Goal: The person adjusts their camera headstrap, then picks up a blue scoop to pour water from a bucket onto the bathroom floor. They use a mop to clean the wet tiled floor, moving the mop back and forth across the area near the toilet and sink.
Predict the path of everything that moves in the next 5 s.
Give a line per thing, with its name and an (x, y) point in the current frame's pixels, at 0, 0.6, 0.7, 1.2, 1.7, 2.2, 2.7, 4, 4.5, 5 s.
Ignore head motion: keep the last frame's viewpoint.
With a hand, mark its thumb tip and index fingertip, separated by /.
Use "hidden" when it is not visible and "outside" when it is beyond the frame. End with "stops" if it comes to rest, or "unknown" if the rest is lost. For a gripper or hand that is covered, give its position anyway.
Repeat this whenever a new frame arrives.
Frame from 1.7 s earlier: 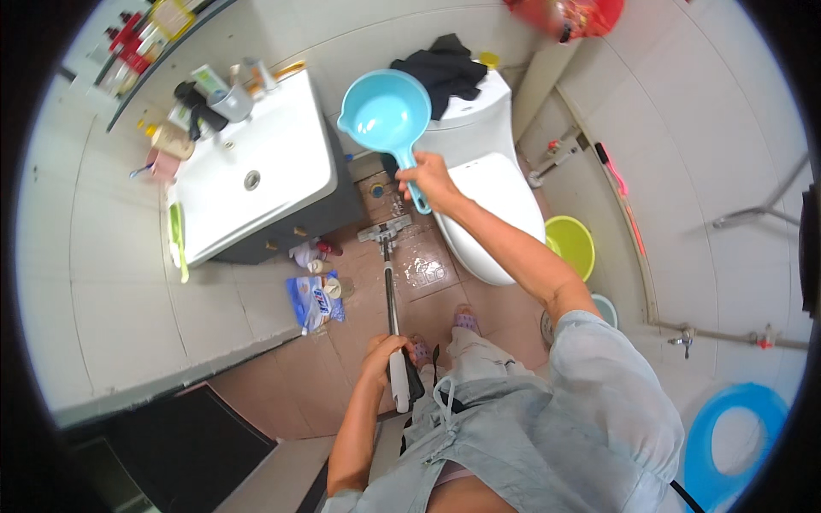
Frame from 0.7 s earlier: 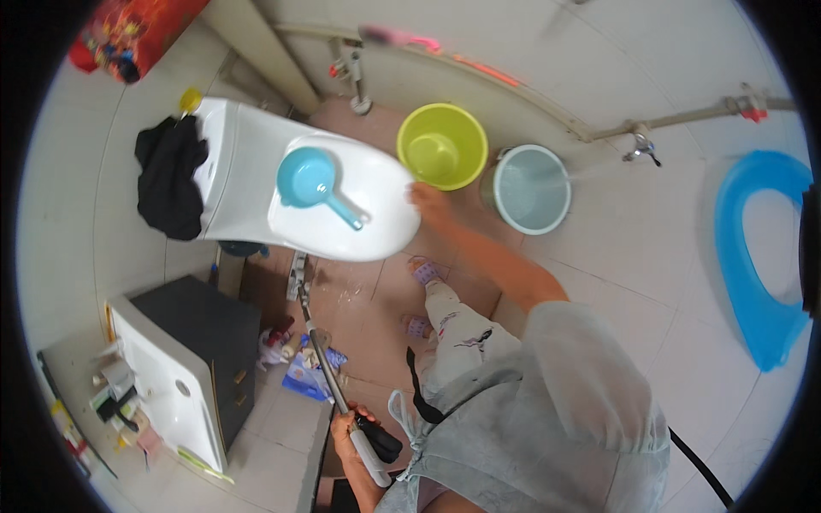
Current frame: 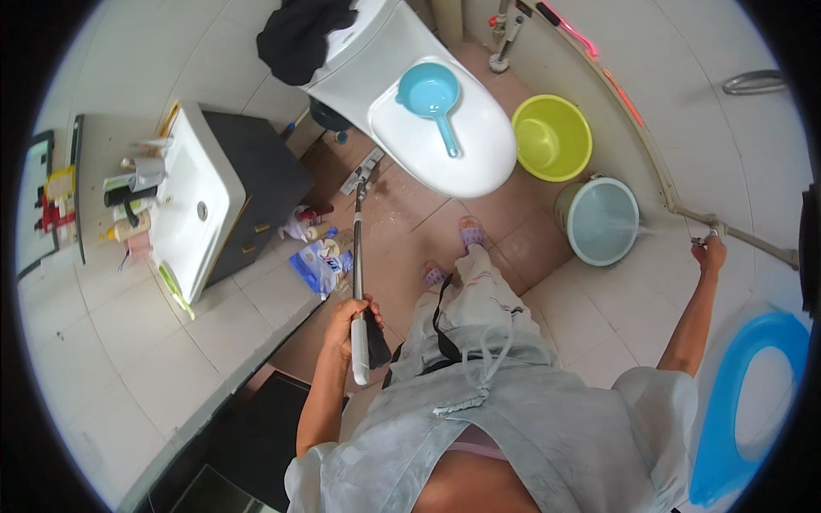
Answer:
gray sponge mop with metal pole: (358, 250) (344, 252) (322, 263) (223, 243) (221, 238) (227, 236) (256, 247) (277, 261) stops
small black device: (376, 341) (363, 327) (364, 321) (350, 351) (348, 347) (351, 338) (349, 341) (372, 374) (389, 427) (381, 414)
left hand: (364, 303)/(369, 299) (349, 270)/(367, 274) (337, 263)/(357, 261) (321, 322)/(330, 322) (321, 322)/(329, 320) (324, 315)/(331, 312) (321, 319)/(330, 314) (370, 373)/(371, 368) (383, 407)/(372, 390) (376, 396)/(371, 379)
right hand: (710, 236)/(708, 239) (443, 299)/(418, 263) (353, 331)/(322, 316) (187, 210)/(200, 211) (178, 199)/(190, 200) (189, 200)/(202, 199) (233, 218)/(249, 216) (258, 226)/(270, 227) (257, 225)/(267, 227) (262, 229)/(276, 229)

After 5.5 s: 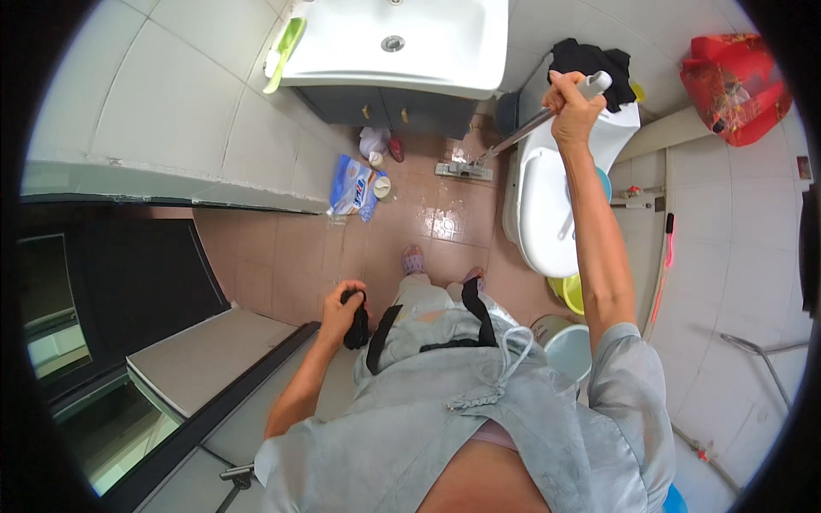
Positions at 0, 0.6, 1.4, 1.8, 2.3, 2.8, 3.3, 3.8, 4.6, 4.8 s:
gray sponge mop with metal pole: (511, 140) (476, 146) (506, 216) (503, 211) (495, 235) (487, 227) (486, 233) (494, 260) (479, 214) (485, 235)
small black device: (355, 321) (354, 287) (399, 266) (401, 277) (397, 287) (392, 280) (396, 287) (386, 281) (368, 289) (406, 269)
left hand: (361, 292)/(363, 285) (357, 253)/(361, 257) (406, 232)/(415, 239) (400, 243)/(410, 247) (390, 255)/(401, 257) (393, 249)/(401, 252) (397, 256)/(405, 259) (386, 251)/(394, 253) (373, 258)/(380, 262) (414, 238)/(422, 241)
right hand: (552, 78)/(555, 92) (523, 142)/(530, 151) (571, 300)/(561, 277) (543, 273)/(535, 271) (542, 321)/(541, 297) (505, 309)/(506, 314) (507, 337)/(511, 335) (506, 369)/(509, 367) (468, 290)/(468, 295) (485, 323)/(485, 330)

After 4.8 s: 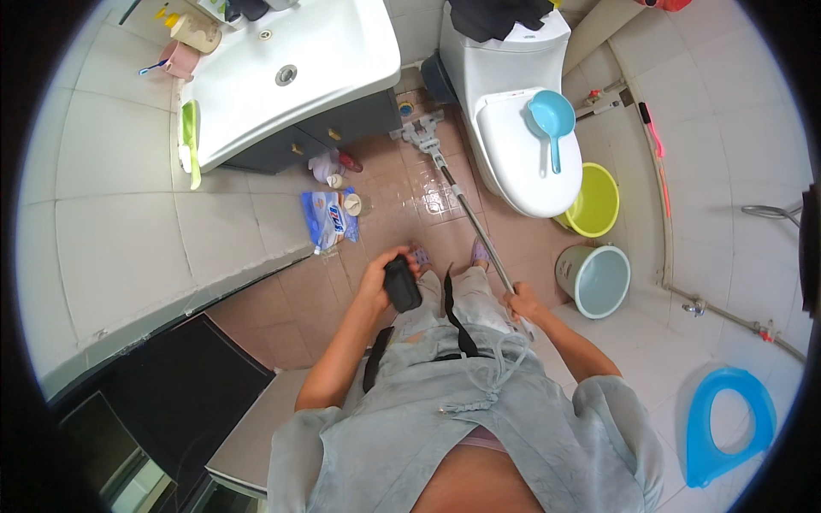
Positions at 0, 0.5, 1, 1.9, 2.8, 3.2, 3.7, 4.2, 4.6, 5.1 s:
gray sponge mop with metal pole: (467, 209) (457, 178) (477, 212) (475, 213) (495, 253) (492, 258) (476, 208) (480, 219) (447, 184) (478, 187)
small black device: (402, 283) (451, 249) (464, 259) (469, 261) (478, 270) (473, 272) (471, 273) (471, 273) (460, 274) (460, 275)
left hand: (395, 251)/(405, 250) (454, 214)/(461, 218) (468, 225)/(475, 229) (475, 230)/(481, 231) (485, 238)/(491, 240) (483, 241)/(487, 243) (476, 239)/(481, 242) (475, 240)/(481, 243) (462, 241)/(469, 242) (460, 244)/(467, 246)
right hand: (505, 294)/(508, 300) (476, 249)/(480, 251) (519, 303)/(523, 319) (524, 305)/(527, 322) (553, 353)/(558, 363) (538, 365)/(544, 363) (526, 290)/(531, 302) (533, 305)/(539, 312) (482, 246)/(489, 260) (515, 253)/(522, 269)

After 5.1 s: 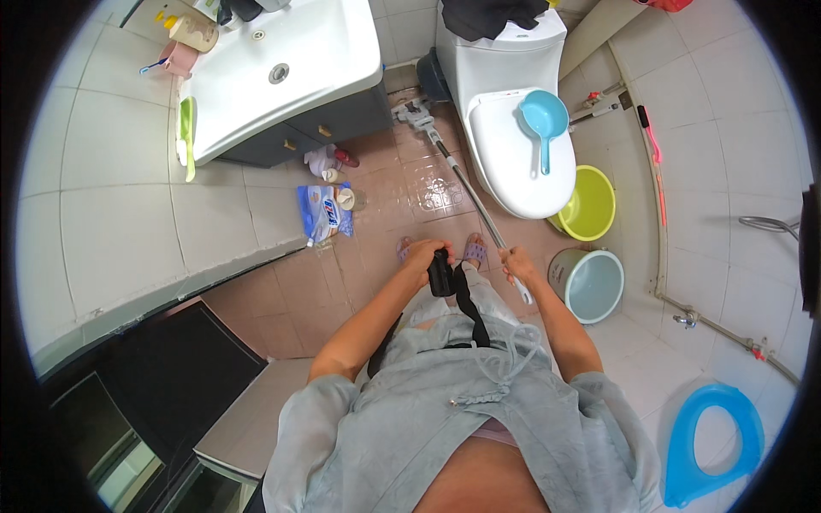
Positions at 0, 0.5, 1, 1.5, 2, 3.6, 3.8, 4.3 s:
gray sponge mop with metal pole: (464, 186) (490, 242) (472, 225) (489, 258) (450, 201) (465, 213) (473, 227) (476, 239)
small black device: (441, 273) (451, 270) (447, 269) (444, 268) (438, 267) (441, 263) (429, 258) (414, 255)
left hand: (442, 242)/(449, 245) (457, 241)/(463, 244) (451, 238)/(458, 241) (444, 236)/(452, 237) (436, 237)/(443, 239) (440, 232)/(448, 234) (425, 227)/(432, 229) (414, 221)/(419, 225)
right hand: (500, 252)/(506, 269) (540, 340)/(542, 350) (520, 313)/(526, 319) (547, 353)/(552, 360) (502, 279)/(511, 286) (514, 291)/(521, 299) (536, 317)/(543, 318) (535, 321)/(541, 323)

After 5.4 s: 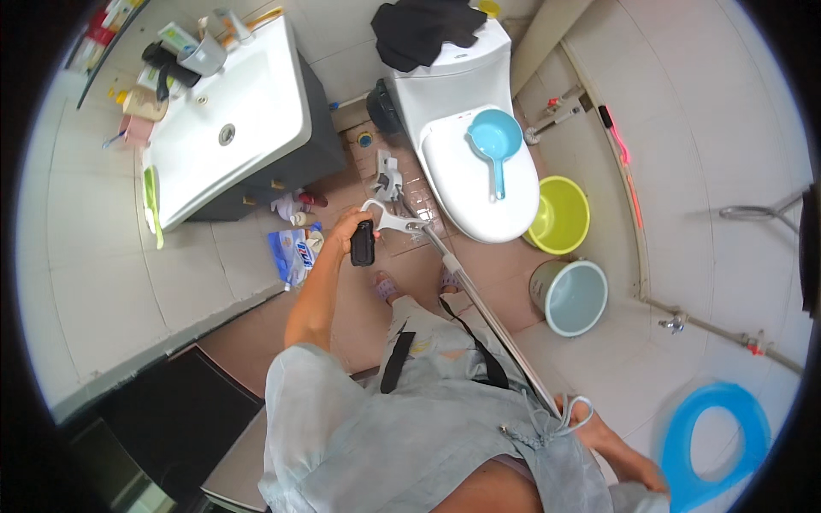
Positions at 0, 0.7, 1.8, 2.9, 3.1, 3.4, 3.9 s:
gray sponge mop with metal pole: (454, 267) (433, 258) (439, 269) (432, 294) (406, 327) (342, 376) (229, 414)
small black device: (363, 244) (390, 258) (367, 243) (383, 341) (359, 352) (324, 387) (274, 422)
left hand: (372, 216)/(370, 213) (388, 224)/(384, 223) (363, 210)/(361, 211) (357, 322)/(364, 319) (332, 340)/(338, 336) (297, 382)/(300, 375) (256, 424)/(256, 418)
right hand: (551, 425)/(556, 420) (494, 374)/(496, 373) (541, 400)/(542, 398) (522, 326)/(525, 323) (519, 344)/(521, 343) (427, 373)/(428, 369) (251, 413)/(252, 409)

